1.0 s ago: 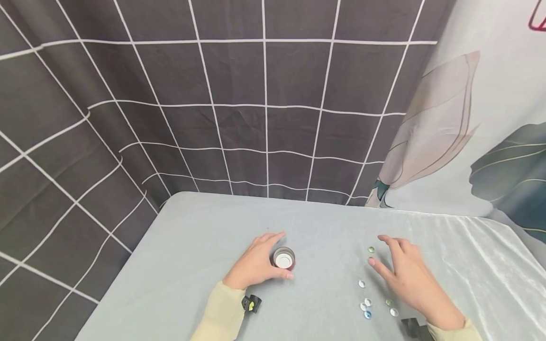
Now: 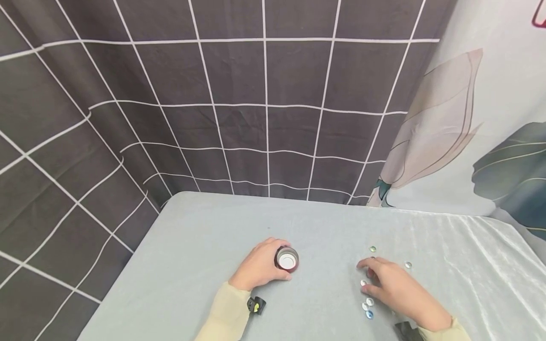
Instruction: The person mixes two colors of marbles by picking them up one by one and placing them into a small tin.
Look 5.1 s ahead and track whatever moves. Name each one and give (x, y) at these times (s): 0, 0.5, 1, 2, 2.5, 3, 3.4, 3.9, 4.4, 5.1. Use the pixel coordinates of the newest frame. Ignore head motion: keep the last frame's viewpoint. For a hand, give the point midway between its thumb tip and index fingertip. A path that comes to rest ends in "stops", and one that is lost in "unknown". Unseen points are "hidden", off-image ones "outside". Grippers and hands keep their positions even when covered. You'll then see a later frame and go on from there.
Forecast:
small round dark red tin: (287, 260) (294, 262) (302, 264) stops
clear bluish glass marble: (363, 283) (364, 282) (364, 279) (357, 267) (352, 264) (341, 262) (336, 261) (329, 261) (321, 262) (314, 262)
left hand: (294, 263) (302, 266) (311, 267) stops
right hand: (363, 281) (365, 286) (366, 284) (360, 269) (355, 266) (345, 265) (340, 264) (333, 263) (325, 265) (317, 266)

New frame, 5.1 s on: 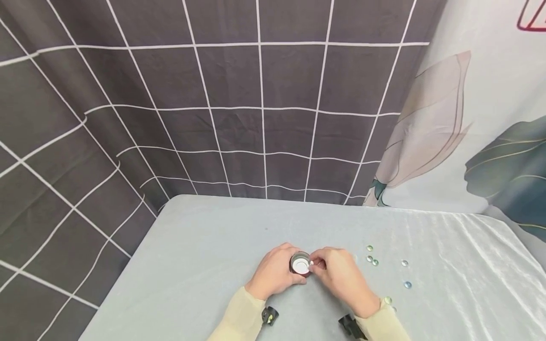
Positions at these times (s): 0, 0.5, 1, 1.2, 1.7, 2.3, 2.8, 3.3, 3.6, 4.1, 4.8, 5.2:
clear bluish glass marble: (311, 262) (309, 264) (308, 264) (306, 264) (303, 265) (301, 267) hidden hidden hidden (302, 268) stops
right hand: (315, 266) (313, 268) (311, 268) (309, 267) (307, 266) (303, 271) (303, 272) (302, 268) (304, 266) (309, 265) (314, 261) (322, 258)

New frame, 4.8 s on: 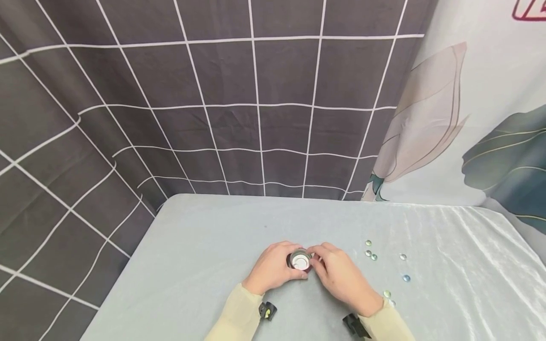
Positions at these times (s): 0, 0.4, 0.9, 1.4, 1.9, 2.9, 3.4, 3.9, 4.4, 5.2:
right hand: (312, 257) (320, 254) (332, 248) (342, 246) (354, 247) (368, 255) (373, 255) (377, 260) stops

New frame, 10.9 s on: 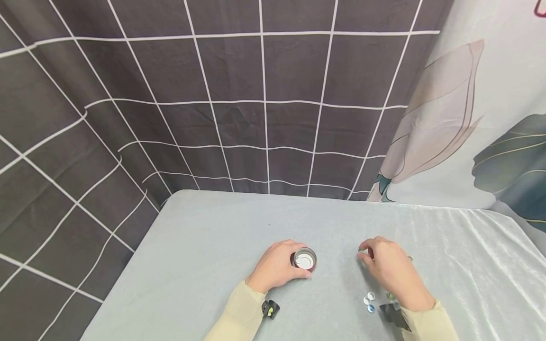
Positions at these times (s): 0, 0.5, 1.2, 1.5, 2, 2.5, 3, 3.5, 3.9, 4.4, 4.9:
green glass marble: (360, 251) (354, 253) (344, 255) (340, 256) (336, 258) (332, 259) (324, 259) (317, 259) (312, 260) (308, 260) (304, 260)
right hand: (364, 255) (358, 256) (348, 259) (345, 260) (339, 260) (335, 261) (328, 262) (319, 263) (314, 264) (311, 265) (309, 264)

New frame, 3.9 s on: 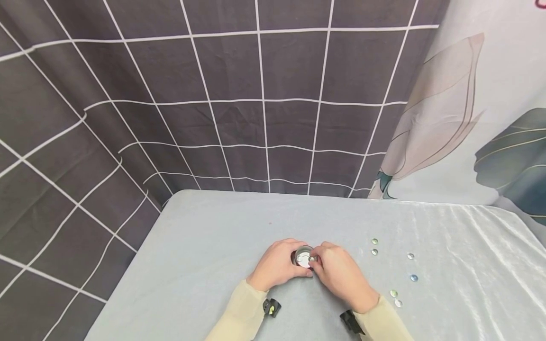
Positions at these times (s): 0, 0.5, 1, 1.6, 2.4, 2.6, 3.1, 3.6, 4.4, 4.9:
right hand: (315, 262) (311, 263) (310, 262) (312, 266) (317, 257) (323, 257) (340, 258) (352, 257) (366, 255) (373, 253)

